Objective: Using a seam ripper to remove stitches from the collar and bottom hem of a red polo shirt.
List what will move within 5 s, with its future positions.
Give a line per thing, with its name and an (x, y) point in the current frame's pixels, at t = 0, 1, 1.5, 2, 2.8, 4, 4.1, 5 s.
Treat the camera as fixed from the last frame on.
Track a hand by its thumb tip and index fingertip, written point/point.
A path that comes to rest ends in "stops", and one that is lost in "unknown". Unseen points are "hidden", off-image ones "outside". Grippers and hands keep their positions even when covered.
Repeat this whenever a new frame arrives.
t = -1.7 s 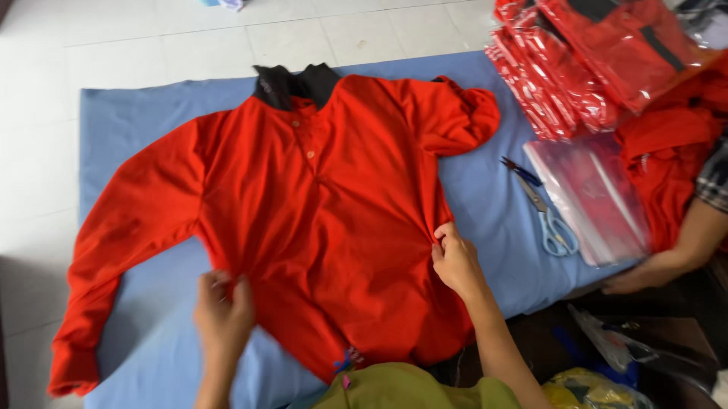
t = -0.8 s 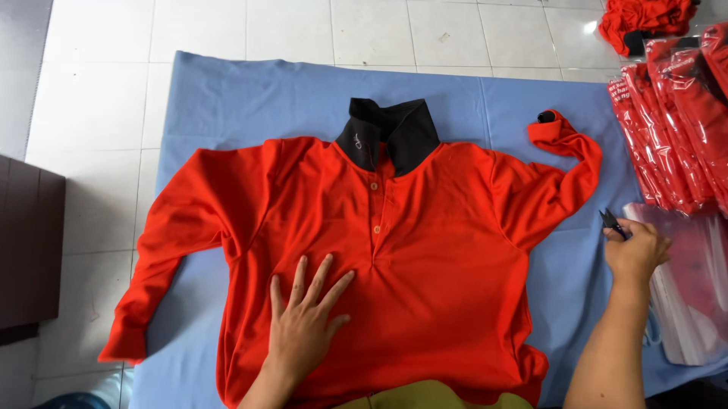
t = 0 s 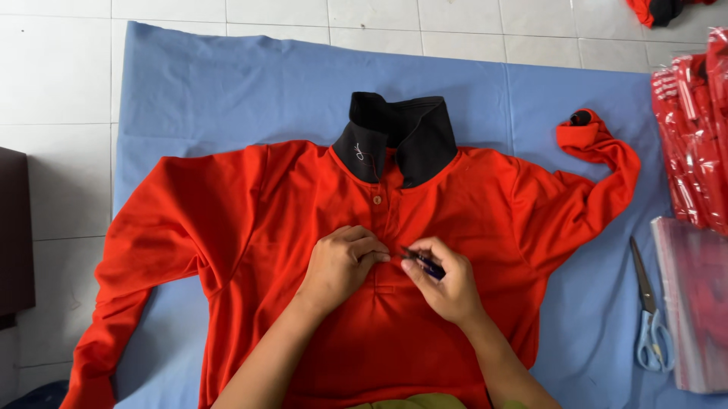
small dark thread snips: (424, 264) (424, 258) (427, 256) (426, 257) (406, 268) (442, 212) (444, 210) (418, 216)
left hand: (389, 256)/(387, 258) (378, 241)/(376, 251) (378, 239)/(376, 249) (389, 250)/(391, 250) (377, 246)/(384, 250) (390, 223)/(385, 222) (385, 219)/(384, 221) (394, 220)/(396, 223)
right hand: (405, 269)/(410, 258) (410, 269)/(414, 262) (413, 262)/(414, 261) (412, 263)/(415, 262) (396, 278)/(403, 269) (425, 212)/(427, 210) (427, 212)/(434, 211) (402, 218)/(413, 222)

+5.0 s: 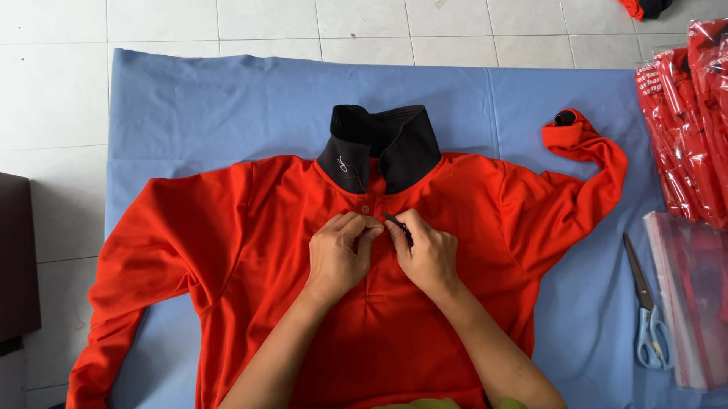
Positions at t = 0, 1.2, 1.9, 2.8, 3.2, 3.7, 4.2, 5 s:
small dark thread snips: (399, 227) (417, 211) (403, 213) (416, 208) (418, 214) (408, 224) (398, 220) (443, 209)
left hand: (379, 232)/(381, 235) (381, 198)/(380, 197) (381, 196)/(380, 202) (373, 207)/(376, 210) (378, 224)/(377, 224) stops
right hand: (387, 229)/(399, 233) (401, 215)/(415, 212) (392, 222)/(405, 220) (402, 211)/(411, 211) (406, 219)/(415, 220) (396, 232)/(407, 227) (396, 232)/(403, 231) (426, 219)/(433, 210)

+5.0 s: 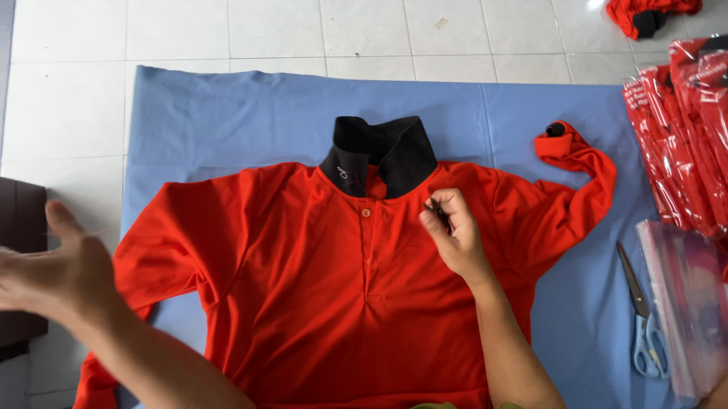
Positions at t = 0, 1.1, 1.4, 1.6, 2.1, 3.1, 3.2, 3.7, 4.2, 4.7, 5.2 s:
red polo shirt with black collar: (367, 291) (373, 311) (371, 313) (369, 303) stops
small dark thread snips: (439, 212) (474, 248) (433, 206) (408, 181) (410, 182) (401, 166) (409, 174) (414, 208) (412, 217) (391, 213) (390, 218)
right hand: (423, 223)/(429, 213) (461, 249)/(450, 240) (387, 210)/(370, 198) (388, 193)/(379, 179) (390, 189)/(385, 181) (379, 171)/(383, 176) (385, 179)/(388, 180) (394, 214)/(392, 208) (397, 222)/(398, 213) (386, 225)/(386, 204) (385, 232)/(395, 221)

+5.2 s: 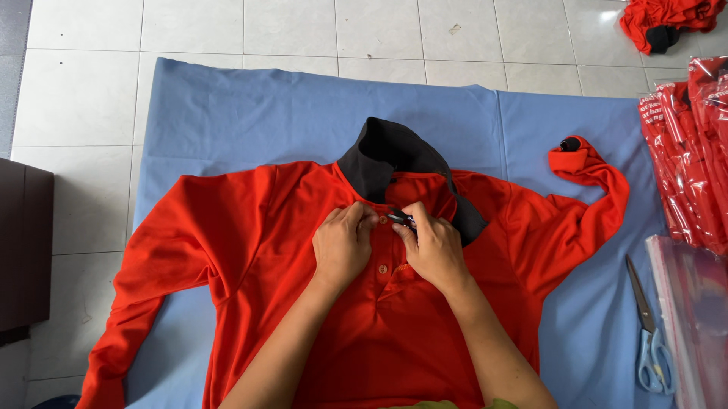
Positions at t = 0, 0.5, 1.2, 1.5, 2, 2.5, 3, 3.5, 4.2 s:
small dark thread snips: (400, 219) (398, 220) (399, 219) (400, 215) (399, 214) (423, 205) (453, 225) (502, 244) (506, 274)
left hand: (376, 223)/(371, 229) (371, 221)/(370, 229) (373, 225)/(374, 232) (375, 229)/(374, 236) (374, 234)/(373, 239) (355, 226)/(349, 218) (133, 230)/(161, 240) (8, 377)/outside (401, 321)/(400, 311)
right hand: (395, 233)/(405, 223) (393, 233)/(402, 224) (395, 232)/(402, 226) (393, 228)/(402, 221) (396, 224)/(402, 221) (416, 210)/(417, 209) (444, 207)/(437, 205) (473, 246)/(497, 236) (490, 270)/(487, 286)

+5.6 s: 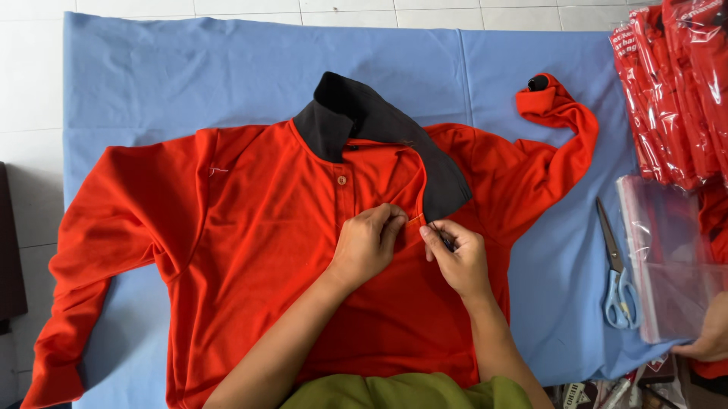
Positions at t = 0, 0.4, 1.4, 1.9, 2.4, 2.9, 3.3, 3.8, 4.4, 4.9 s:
small dark thread snips: (442, 236) (440, 237) (414, 231) (418, 232) (412, 229) (409, 232) (414, 227) (443, 231) (441, 235) (439, 236)
right hand: (423, 234)/(421, 243) (421, 233)/(415, 243) (406, 240)/(417, 237) (412, 241)/(421, 240) (406, 237)/(415, 237) (403, 242)/(415, 242) (411, 235)/(417, 237) (424, 236)/(420, 236) stops

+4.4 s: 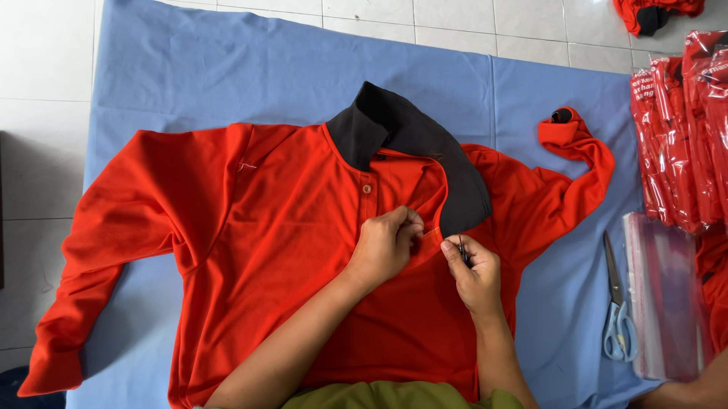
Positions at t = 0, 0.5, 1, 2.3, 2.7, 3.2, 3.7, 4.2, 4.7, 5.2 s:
small dark thread snips: (463, 252) (461, 253) (465, 260) (461, 254) (461, 256) (454, 271) (440, 268) (446, 264) (418, 257) (411, 264)
left hand: (422, 231)/(422, 233) (432, 238)/(425, 242) (426, 237)/(424, 239) (419, 253)/(420, 256) (419, 260)/(418, 264) (414, 255)/(414, 258) (418, 253)/(413, 261) (384, 235)/(388, 245) (392, 265)/(388, 258) (357, 269)/(363, 273)
right hand: (446, 249)/(442, 254) (442, 249)/(439, 255) (446, 256)/(448, 257) (441, 256)/(442, 264) (443, 257)/(445, 266) (441, 280)/(452, 285) (434, 274)/(442, 276) (438, 272)/(450, 279) (407, 265)/(415, 265) (404, 276)/(414, 271)

